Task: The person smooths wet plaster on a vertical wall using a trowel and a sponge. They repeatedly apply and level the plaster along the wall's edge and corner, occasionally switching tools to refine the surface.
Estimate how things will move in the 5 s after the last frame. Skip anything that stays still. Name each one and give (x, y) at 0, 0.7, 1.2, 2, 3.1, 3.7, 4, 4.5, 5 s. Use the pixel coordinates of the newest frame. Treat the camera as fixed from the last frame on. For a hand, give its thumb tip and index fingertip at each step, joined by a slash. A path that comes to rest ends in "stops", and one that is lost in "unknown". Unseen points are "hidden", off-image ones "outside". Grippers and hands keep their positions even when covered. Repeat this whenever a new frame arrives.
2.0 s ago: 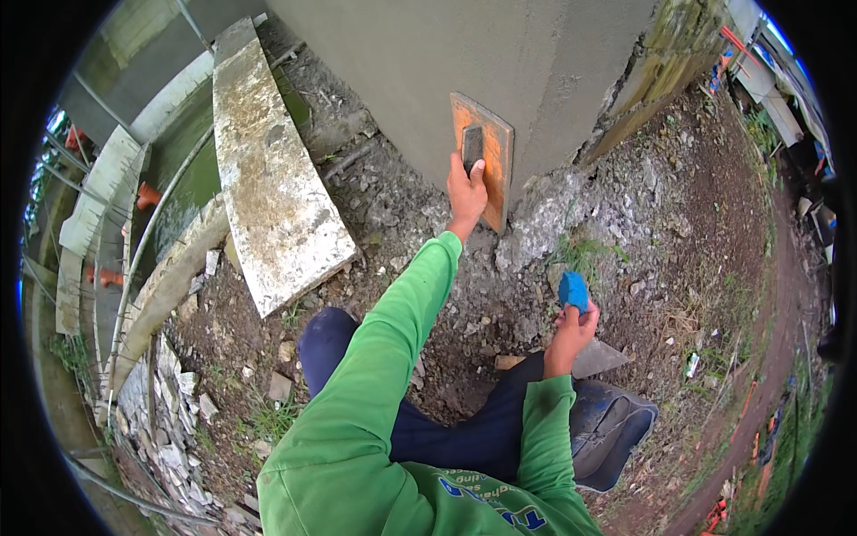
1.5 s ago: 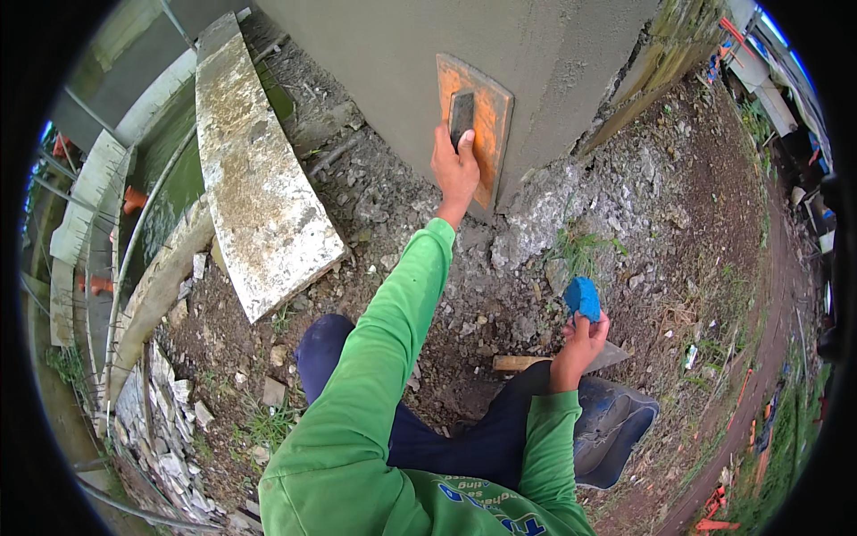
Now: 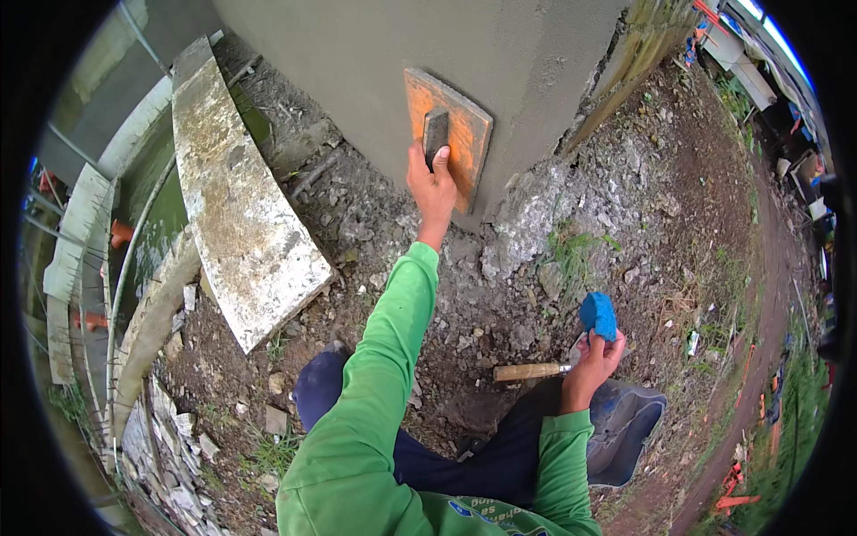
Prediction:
orange plastering float: (449, 135) (443, 144) (445, 160) (461, 30) (389, 252) (438, 300) (434, 292) (439, 288) (357, 259)
blue sponge: (599, 316) (583, 305) (582, 302) (583, 300) (519, 285) (385, 263) (425, 232) (505, 264) (603, 395)
left hand: (441, 150)/(427, 143) (440, 153)/(425, 146) (442, 159)/(430, 150) (451, 54)/(428, 50) (369, 237)/(367, 225) (411, 292)/(432, 289) (404, 283)/(424, 278) (407, 267)/(424, 261) (332, 249)/(349, 241)
right hand: (596, 330)/(604, 327) (582, 320)/(589, 316) (582, 313)/(588, 310) (581, 312)/(586, 310) (523, 273)/(519, 263) (365, 257)/(372, 248) (410, 214)/(408, 210) (496, 250)/(493, 250) (602, 401)/(607, 388)

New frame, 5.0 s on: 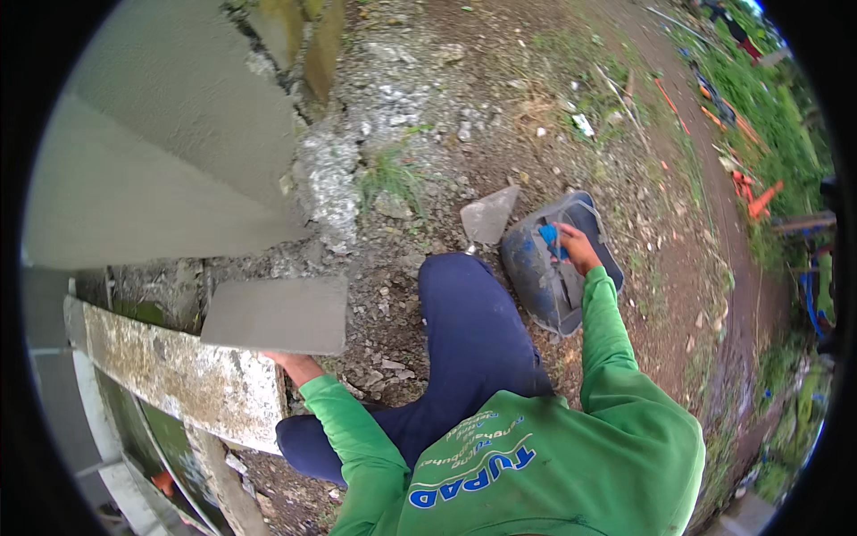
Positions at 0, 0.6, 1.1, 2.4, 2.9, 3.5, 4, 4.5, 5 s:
orange plastering float: (276, 315) (311, 288) (307, 287) (358, 293) (225, 264) (193, 167) (198, 174) (223, 192) (221, 176)
blue sponge: (550, 237) hidden hidden (292, 273) (393, 223) (416, 223) stops
left hand: (255, 325)/(261, 308) (292, 293)/(296, 292) (295, 291)/(298, 290) (332, 285)/(338, 276) (208, 269)/(213, 274) (189, 172)/(180, 177) (187, 176)/(173, 181) (215, 191)/(202, 194) (219, 186)/(204, 188)
right hand: (553, 243)/(549, 229) (560, 263)/(555, 274) (514, 207)/(513, 209) (275, 264)/(279, 267) (382, 227)/(385, 215) (401, 225)/(407, 212) stops

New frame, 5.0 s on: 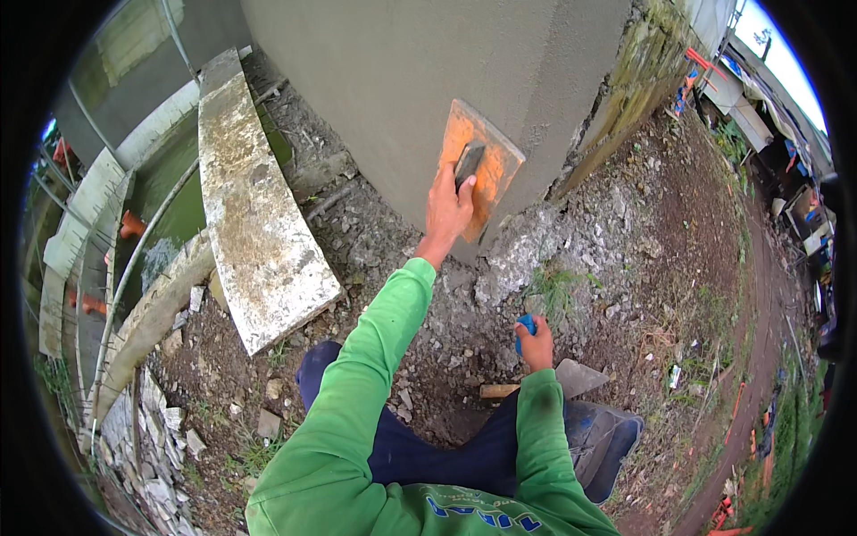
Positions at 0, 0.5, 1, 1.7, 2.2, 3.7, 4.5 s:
orange plastering float: (478, 166) (492, 142) (496, 133) (440, 203) (437, 198) (462, 193) (394, 254)
blue sponge: (525, 330) (529, 330) (529, 330) (527, 336) (514, 331) (513, 336) (507, 334)
left hand: (471, 170)/(457, 155) (480, 149)/(464, 135) (483, 146)/(468, 136) (436, 208)/(434, 195) (436, 211)/(437, 193) (444, 211)/(456, 191) (388, 264)/(407, 255)
right hand: (518, 324)/(528, 320) (520, 324)/(529, 321) (521, 326)/(530, 322) (519, 330)/(529, 326) (507, 324)/(517, 320) (506, 332)/(518, 325) (499, 334)/(514, 324)

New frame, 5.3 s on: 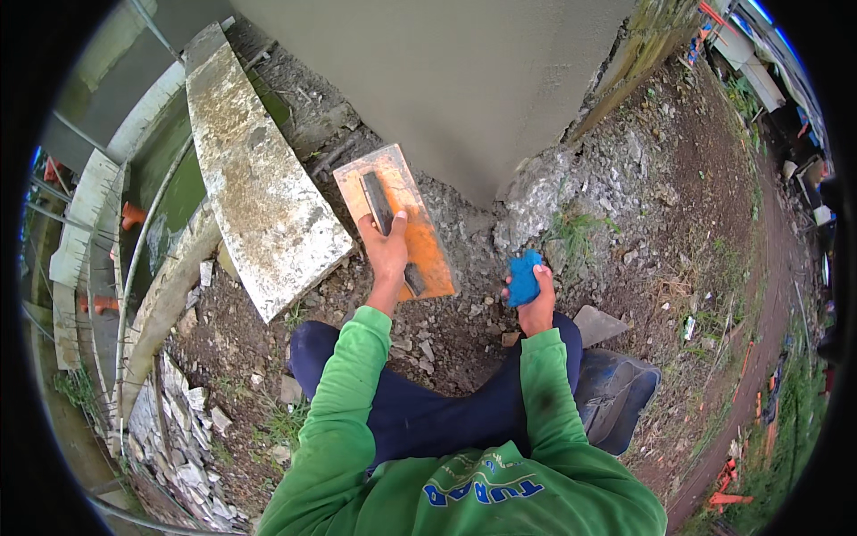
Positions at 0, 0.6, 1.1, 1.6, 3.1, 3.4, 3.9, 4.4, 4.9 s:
orange plastering float: (395, 225) (479, 100) (477, 138) (468, 144) (477, 127) (503, 94) (495, 118) (405, 126) (455, 231)
blue sponge: (524, 277) (541, 300) (540, 304) (526, 299) (537, 305) (531, 303) (537, 305) (523, 271) (460, 259)
left hand: (400, 211)/(384, 209) (480, 108)/(467, 100) (473, 147)/(461, 138) (468, 148)/(457, 143) (469, 138)/(457, 129) (495, 105)/(480, 100) (490, 127)/(476, 123) (413, 132)/(393, 124) (482, 267)/(458, 236)
right hand: (536, 265)/(532, 264) (557, 290)/(551, 283) (554, 294)/(550, 289) (540, 290)/(538, 285) (552, 295)/(546, 290) (547, 293)/(541, 288) (548, 295)/(541, 289) (532, 264)/(529, 259) (486, 262)/(484, 255)

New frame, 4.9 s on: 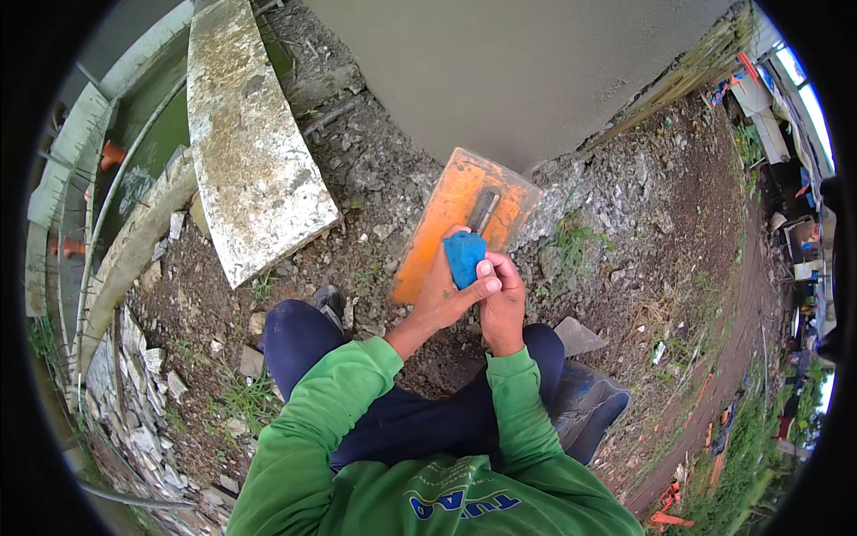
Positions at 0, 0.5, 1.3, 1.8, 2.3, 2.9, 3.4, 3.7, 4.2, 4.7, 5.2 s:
orange plastering float: (462, 225) (426, 241) (495, 130) (482, 114) (493, 126) (501, 142) (497, 135) (511, 129) (564, 308) (523, 275) (509, 261)
blue sponge: (463, 257) (411, 289) (407, 413) (403, 400) (393, 397) (388, 399) (389, 399) (400, 400) (409, 417) stops
left hand: (487, 270)/(464, 232) (408, 276)/(418, 271) (409, 401)/(412, 400) (401, 386)/(409, 388) (390, 385)/(399, 386) (385, 385)/(397, 388) (385, 386)/(397, 388) (397, 387)/(408, 391) (412, 406)/(418, 408) stops
right hand: (490, 265)/(487, 257) (445, 282)/(451, 264) (491, 137)/(471, 139) (498, 123)/(471, 140) (496, 131)/(477, 149) (501, 143)/(486, 157) (495, 140)/(481, 155) (521, 159)/(485, 166) (568, 296)/(560, 290) (537, 272)/(522, 264) (474, 314)/(464, 303)

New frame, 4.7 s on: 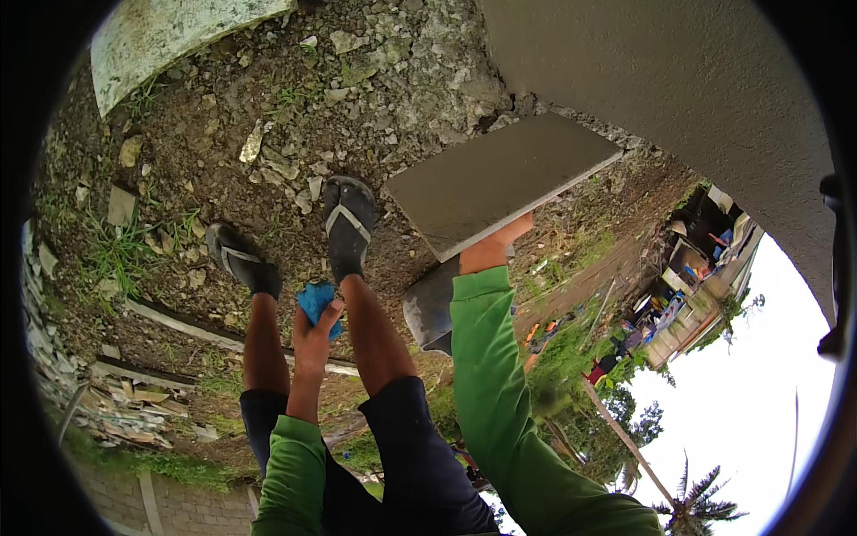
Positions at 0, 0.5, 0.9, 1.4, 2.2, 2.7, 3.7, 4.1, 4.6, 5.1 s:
orange plastering float: (501, 182) (501, 166) (535, 182) (559, 191) (580, 166) (593, 196) (509, 282) (559, 227) (625, 194) (681, 209)
blue sponge: (319, 307) (318, 307) (319, 305) (317, 304) (314, 301) (316, 306) (191, 347) (244, 389) (222, 401) (117, 355)
left hand: (332, 301)/(330, 299) (334, 302)/(329, 294) (333, 299)/(330, 297) (334, 300)/(330, 293) (330, 295)/(325, 286) (332, 301)/(327, 294) (187, 333)/(206, 343) (238, 380)/(253, 382) (215, 391)/(234, 386) (109, 342)/(127, 346)
right hand: (520, 192)/(504, 167) (431, 204)/(419, 179) (415, 204)/(403, 179) (486, 187)/(473, 160) (623, 175)/(614, 142) (634, 195)/(628, 163) (527, 282)/(528, 272) (568, 239)/(567, 230) (639, 210)/(625, 208) (713, 223)/(703, 215)

